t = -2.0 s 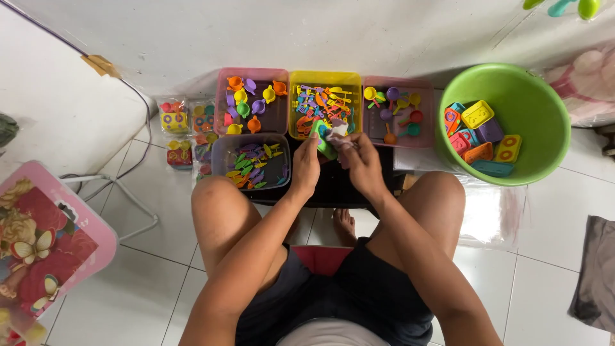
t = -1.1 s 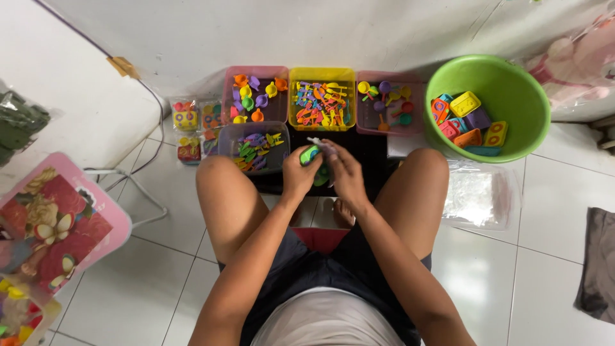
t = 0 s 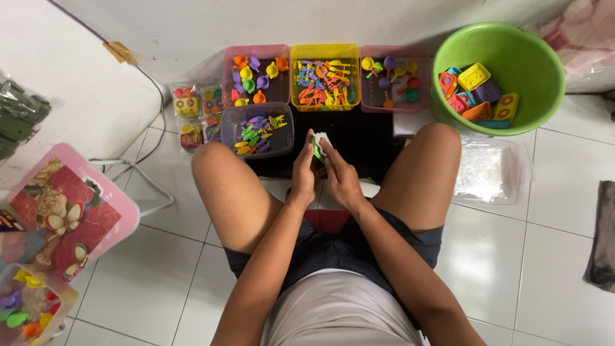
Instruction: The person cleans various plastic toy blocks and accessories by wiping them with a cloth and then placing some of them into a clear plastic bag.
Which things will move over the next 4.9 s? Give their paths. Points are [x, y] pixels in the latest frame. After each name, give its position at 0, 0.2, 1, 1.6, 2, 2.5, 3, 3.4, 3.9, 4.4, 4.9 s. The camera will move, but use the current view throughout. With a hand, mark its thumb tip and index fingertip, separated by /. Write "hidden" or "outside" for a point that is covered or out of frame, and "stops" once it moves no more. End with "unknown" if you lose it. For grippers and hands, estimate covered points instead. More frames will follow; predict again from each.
green toy stove block: [317, 149] [307, 146] [308, 152] [310, 160] [305, 159] [311, 159] [312, 157] [309, 157] [308, 159] [307, 152] [306, 154]
left hand: [310, 145]/[310, 131] [299, 145]/[298, 131] [313, 148]/[305, 133] [323, 159]/[322, 156] [314, 159]/[309, 151] [319, 157]/[319, 145] [322, 158]/[316, 144] [321, 156]/[314, 141] [317, 155]/[314, 152] [315, 155]/[307, 149] [315, 154]/[310, 146]
right hand: [329, 159]/[321, 140] [322, 166]/[313, 147] [326, 164]/[316, 151] [326, 161]/[315, 147] [321, 165]/[311, 148] [331, 163]/[321, 146] [332, 158]/[322, 138] [327, 161]/[317, 143] [324, 162]/[317, 144] [328, 166]/[319, 147] [322, 163]/[313, 142]

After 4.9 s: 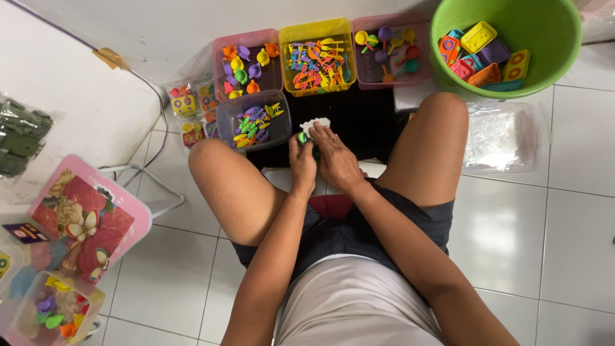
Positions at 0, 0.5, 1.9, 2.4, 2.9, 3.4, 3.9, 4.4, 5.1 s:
green toy stove block: [305, 140] [290, 138] [308, 142] [297, 135] [289, 140] [301, 141] [308, 143] [316, 146] [310, 144]
lilac wiping cloth: [316, 127] [313, 138] [326, 144] [318, 143] [313, 144] [314, 136] [314, 129] [320, 126] [328, 130]
left hand: [313, 140]/[308, 132] [289, 136]/[282, 135] [294, 130]/[294, 117] [290, 130]/[287, 119] [272, 137]/[281, 127] [279, 133]/[296, 122] [305, 130]/[317, 127] [306, 131]/[319, 129] [293, 128]/[313, 124]
right hand: [322, 149]/[310, 128] [317, 161]/[303, 145] [343, 136]/[331, 127] [314, 161]/[300, 146] [312, 168]/[294, 155] [321, 155]/[308, 139] [319, 149]/[305, 132] [327, 143]/[314, 126] [325, 146]/[318, 126]

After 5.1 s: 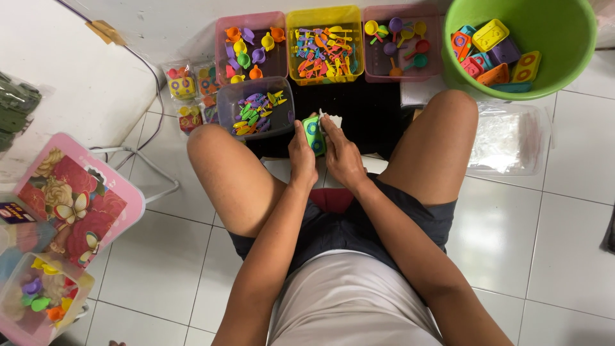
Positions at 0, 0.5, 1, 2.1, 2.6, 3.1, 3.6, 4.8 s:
green toy stove block: [313, 136] [312, 130] [334, 110] [334, 123] stops
lilac wiping cloth: [332, 122] [338, 140] [359, 111] [302, 90] [295, 94] [331, 102] [328, 103] [333, 110]
left hand: [296, 118]/[317, 115] [307, 118]/[312, 116] [337, 108]/[326, 87] [301, 95]/[303, 86] [303, 104]/[305, 97] [338, 87]/[337, 79] [320, 88]/[319, 82] [320, 99]/[332, 86]
right hand: [328, 138]/[321, 118] [351, 132]/[339, 119] [379, 104]/[369, 88] [384, 39]/[392, 40] [362, 35]/[374, 33] [341, 83]/[345, 74] [340, 92]/[335, 88] [342, 92]/[336, 87]

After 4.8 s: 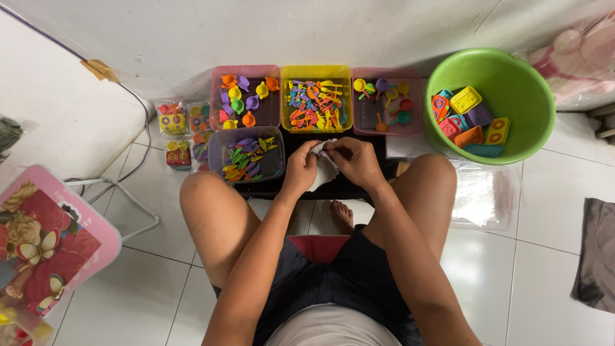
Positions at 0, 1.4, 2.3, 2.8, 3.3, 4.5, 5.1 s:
lilac wiping cloth: [323, 165] [318, 159] [314, 159] [315, 155] [308, 153] [324, 165] [324, 163]
left hand: [311, 155]/[323, 143] [307, 149]/[315, 138] [316, 147]/[319, 139] [304, 148]/[314, 155] [302, 142]/[310, 139] [329, 151]/[328, 161] [321, 153]/[324, 158]
right hand: [332, 151]/[327, 147] [329, 156]/[324, 150] [325, 155]/[326, 154] [320, 160]/[319, 157] [314, 161]/[314, 160] [332, 139]/[334, 136] [330, 144]/[328, 143]

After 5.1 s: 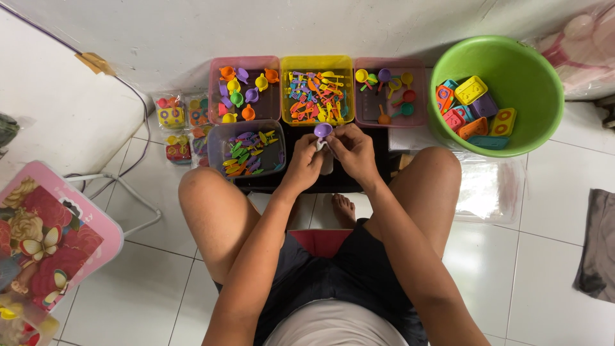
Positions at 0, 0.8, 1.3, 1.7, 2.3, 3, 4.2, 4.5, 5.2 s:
lilac wiping cloth: [325, 157] [319, 143] [322, 161] [320, 156] [298, 138] [270, 130] [317, 147] [322, 184] [316, 193]
small purple toy pan: [323, 131] hidden hidden hidden [341, 125] [349, 147] stops
yellow toy utensils: hidden hidden hidden hidden hidden hidden [326, 130] [329, 166] hidden
left hand: [322, 147]/[325, 151] [311, 135]/[319, 134] [317, 147]/[325, 140] [316, 148]/[323, 139] [284, 139]/[286, 128] [241, 108]/[253, 97] [322, 138]/[322, 127] [325, 171]/[322, 175] [327, 184]/[319, 192]
right hand: [330, 137]/[328, 136] [328, 140]/[328, 134] [331, 150]/[327, 147] [331, 150]/[327, 145] [352, 133]/[351, 128] [337, 106]/[335, 103] [327, 137]/[332, 131] [333, 176]/[337, 160] [329, 182]/[329, 181]

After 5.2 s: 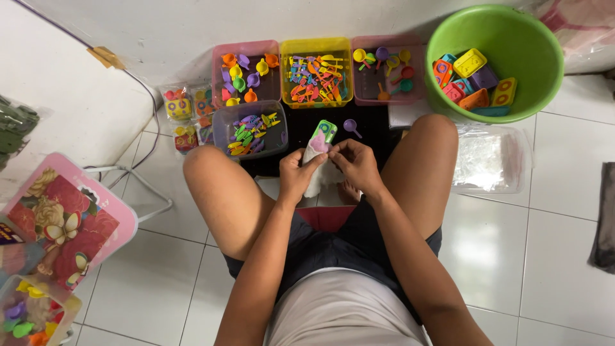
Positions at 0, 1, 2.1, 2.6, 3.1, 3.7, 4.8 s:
left hand: [327, 153]/[320, 162] [327, 158]/[318, 154] [319, 158]/[319, 158] [326, 160]/[323, 157] [332, 163]/[325, 157] [330, 163]/[322, 157] [321, 160]/[325, 150]
right hand: [330, 153]/[330, 152] [333, 155]/[335, 143] [335, 154]/[337, 142] [332, 157]/[335, 144] [337, 152]/[342, 139] [339, 153]/[344, 139] [335, 154]/[337, 147]

